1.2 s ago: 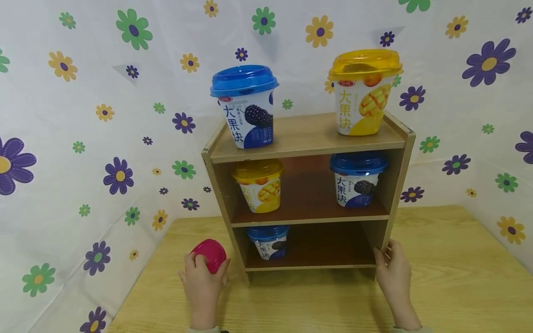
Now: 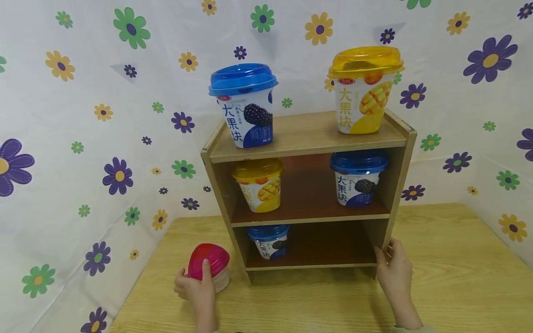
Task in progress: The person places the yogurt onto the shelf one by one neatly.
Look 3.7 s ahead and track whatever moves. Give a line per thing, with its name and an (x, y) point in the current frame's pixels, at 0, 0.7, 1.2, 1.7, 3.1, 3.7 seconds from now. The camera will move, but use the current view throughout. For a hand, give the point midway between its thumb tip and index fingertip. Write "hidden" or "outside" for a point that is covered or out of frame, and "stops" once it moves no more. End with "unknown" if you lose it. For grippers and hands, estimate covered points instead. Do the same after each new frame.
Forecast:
yogurt cup with pink lid: (210, 265) (214, 273) (215, 274) (215, 273) (280, 274) hidden
left hand: (190, 258) (186, 255) (193, 261) (196, 266) (265, 270) unknown

